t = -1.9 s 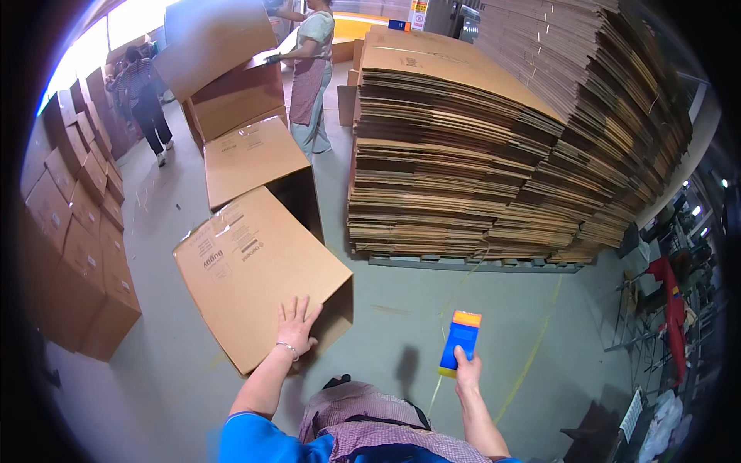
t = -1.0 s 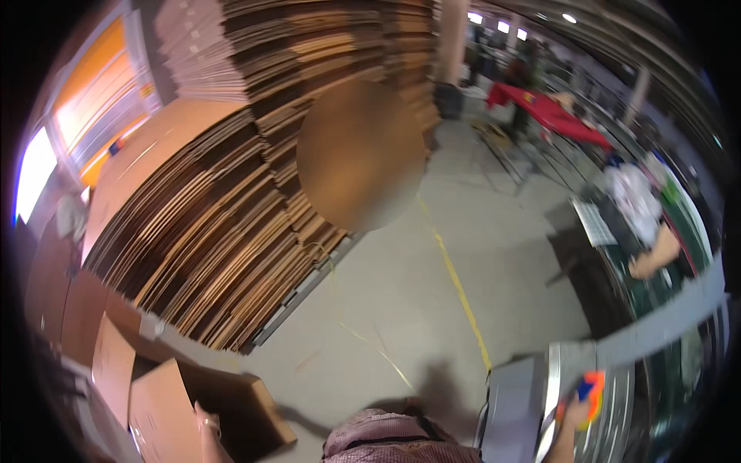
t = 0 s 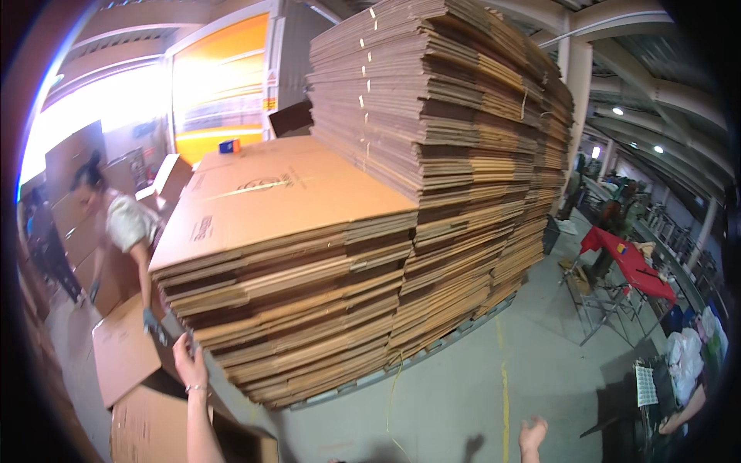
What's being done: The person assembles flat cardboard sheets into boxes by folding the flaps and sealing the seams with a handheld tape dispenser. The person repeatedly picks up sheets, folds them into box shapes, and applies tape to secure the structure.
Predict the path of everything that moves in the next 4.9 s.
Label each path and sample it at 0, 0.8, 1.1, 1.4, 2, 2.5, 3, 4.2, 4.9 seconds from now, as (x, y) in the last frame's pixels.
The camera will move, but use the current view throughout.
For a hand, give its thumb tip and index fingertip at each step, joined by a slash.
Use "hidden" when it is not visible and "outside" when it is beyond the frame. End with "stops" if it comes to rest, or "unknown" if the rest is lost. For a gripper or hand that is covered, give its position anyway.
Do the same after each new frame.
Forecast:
assembled cardboard box: (179, 431) (179, 431) (179, 431) (179, 431) (179, 431) (116, 460) (130, 364) (118, 210) (118, 210)
left hand: (197, 350)/(185, 335) (184, 281)/(161, 266) (162, 289)/(143, 282) (178, 281)/(160, 272) outside outside (135, 395)/(137, 395) (183, 184)/(185, 185) (231, 141)/(236, 130)
right hand: (523, 425)/(533, 421) (422, 247)/(425, 235) (401, 208)/(402, 196) (422, 192)/(419, 188) (197, 213)/(204, 195) (255, 187)/(265, 182) (236, 217)/(236, 217) (237, 236)/(241, 239) (229, 291)/(251, 308)

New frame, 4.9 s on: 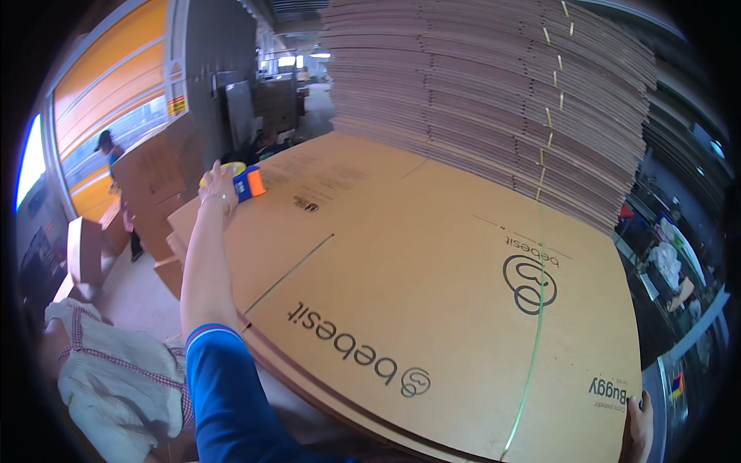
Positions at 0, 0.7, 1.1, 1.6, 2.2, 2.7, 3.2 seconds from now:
navy and orange tape dispenser: (240, 183) (220, 187) (234, 236) (286, 375) (284, 234) (305, 231) (312, 241)
bundle of flat cardboard sheets: (428, 289) (503, 336) (523, 361) (554, 376) (506, 353) (575, 380) (532, 365)
left hand: (227, 196)/(229, 166) (219, 207)/(206, 184) (220, 256)/(195, 229) (265, 359)/(214, 335) (263, 251)/(251, 210) (289, 241)/(280, 217) (259, 355)/(257, 346)
right hand: (632, 397)/(634, 390) (616, 407)/(613, 421) (601, 460)/(574, 458) (677, 412)/(669, 407) unknown

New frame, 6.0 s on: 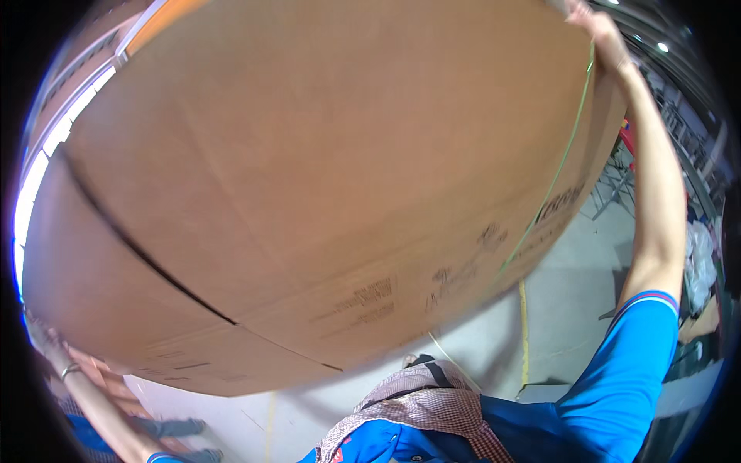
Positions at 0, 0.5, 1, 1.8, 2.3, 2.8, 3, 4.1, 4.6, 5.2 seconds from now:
blue and orange tape dispenser: (106, 369) (106, 369) (106, 369) (106, 369) (602, 434) (603, 353) (533, 288) (475, 242) (459, 226) (401, 256)
bundle of flat cardboard sheets: (324, 191) (361, 291) (372, 289) (372, 254) stops
green plastic strap: (564, 156) (564, 156) (564, 156) (564, 156) (564, 156) (564, 156) (475, 130) (439, 155) (431, 169) (417, 169)
right hand: (572, 11)/(565, 19) (482, 158)/(483, 159) (425, 198)/(429, 194) (567, 374)/(580, 371) (599, 438)/(605, 441) (601, 360)/(602, 363) (535, 293)/(534, 293) (480, 244)/(483, 247) (462, 225)/(466, 230) (401, 251)/(408, 261)

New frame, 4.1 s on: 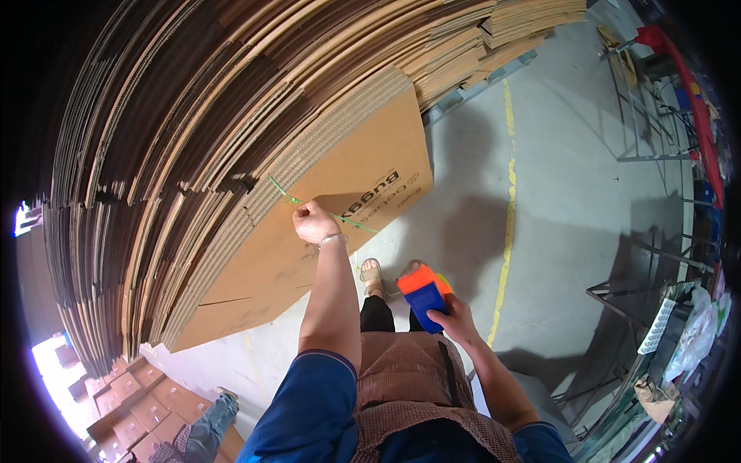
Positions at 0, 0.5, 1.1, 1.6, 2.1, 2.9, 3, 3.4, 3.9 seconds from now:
blue and orange tape dispenser: (425, 296) (402, 264) (300, 300) (366, 288) (364, 333) (402, 224) (402, 234) (372, 368) (215, 418)
foldable cardboard box: hidden hidden hidden (305, 250) (316, 292) (297, 341) (296, 354) (300, 410) (276, 456)
green plastic strap: (318, 211) (313, 216) (294, 207) (301, 204) (301, 204) (301, 204) (301, 204) hidden hidden
left hand: (309, 203)/(311, 208) (304, 205)/(310, 212) (300, 209)/(302, 209) (273, 273)/(250, 245) (300, 295)/(294, 292) (281, 361)/(266, 371) (271, 387)/(261, 399) (279, 428)/(270, 426) outside
right hand: (430, 311)/(437, 305) (404, 277)/(415, 268) (302, 304)/(320, 300) (393, 303)/(399, 279) (426, 326)/(427, 280) (445, 220)/(429, 202) (445, 228)/(427, 211) (427, 339)/(408, 330) (234, 397)/(227, 389)

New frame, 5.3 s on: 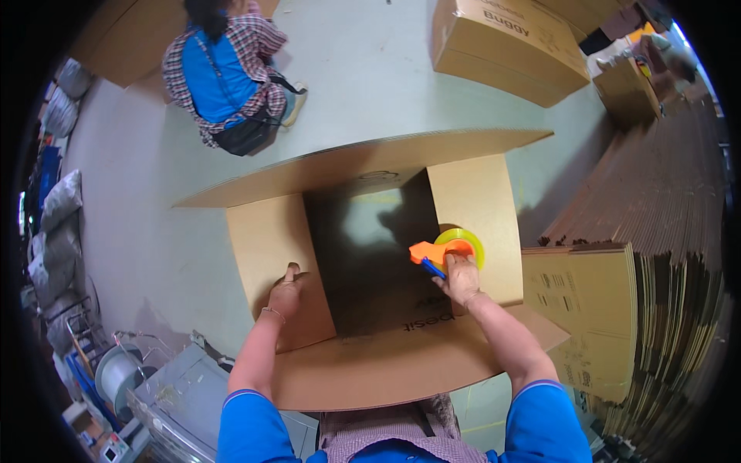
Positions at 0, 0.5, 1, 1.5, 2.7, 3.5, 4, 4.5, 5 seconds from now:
blue and orange tape dispenser: (447, 255) (332, 266) (404, 66) (401, 227) (356, 277) (289, 276) (290, 282) (298, 279) (296, 278)
foldable cardboard box: (376, 266) (369, 266) (367, 243) (362, 260) (342, 247) (342, 247) (356, 257) (392, 242) (390, 241)
left hand: (298, 291)/(307, 278) (335, 415)/(325, 391) (324, 273)/(311, 259) (313, 295)/(300, 289) (306, 268)/(324, 267) (218, 292)/(222, 291) (242, 284)/(227, 271) (263, 276)/(248, 260) (258, 275)/(245, 259)
right hand: (433, 278)/(445, 263) (328, 291)/(332, 271) (393, 120)/(405, 92) (398, 252)/(405, 236) (363, 283)/(372, 269) (282, 293)/(306, 275) (282, 294)/(298, 282) (287, 295)/(293, 281) (285, 292)/(287, 280)

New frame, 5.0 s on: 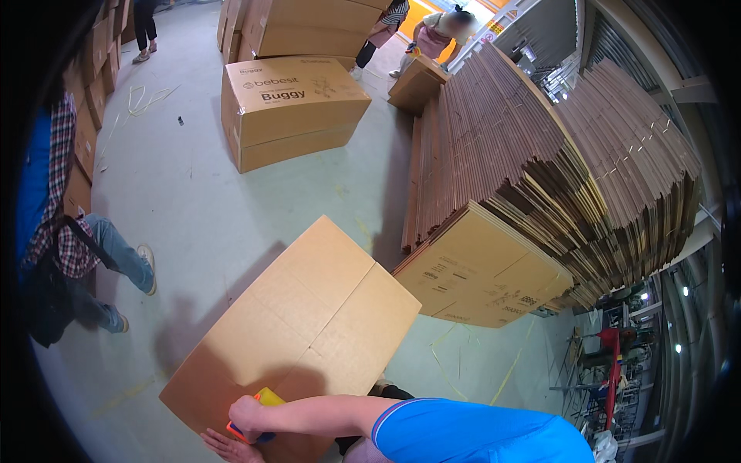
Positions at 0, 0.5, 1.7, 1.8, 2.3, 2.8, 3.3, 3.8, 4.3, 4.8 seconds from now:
blue and orange tape dispenser: (254, 418) (252, 418) (362, 291) (362, 288) (344, 310) (346, 307) (389, 249) (410, 281) (434, 277) (447, 281)
foldable cardboard box: (295, 341) (293, 341) (294, 352) (294, 352) (283, 352) (304, 343) (308, 346) (327, 330) (320, 318) (371, 263)
left hand: (224, 437)/(205, 430) (222, 437)/(204, 430) (233, 430)/(206, 430) (234, 435)/(208, 434) (282, 374)/(248, 368) (290, 348)/(260, 349) (302, 346)/(270, 345) (364, 315)/(346, 293) (346, 271)/(333, 260) (436, 269)/(432, 272)
right hand: (255, 434)/(249, 424) (255, 436)/(247, 425) (371, 303)/(372, 287) (371, 306)/(372, 290) (350, 323)/(343, 310) (354, 326)/(347, 317) (395, 260)/(395, 252) (413, 290)/(416, 283) (444, 292)/(439, 278) (456, 310)/(449, 280)

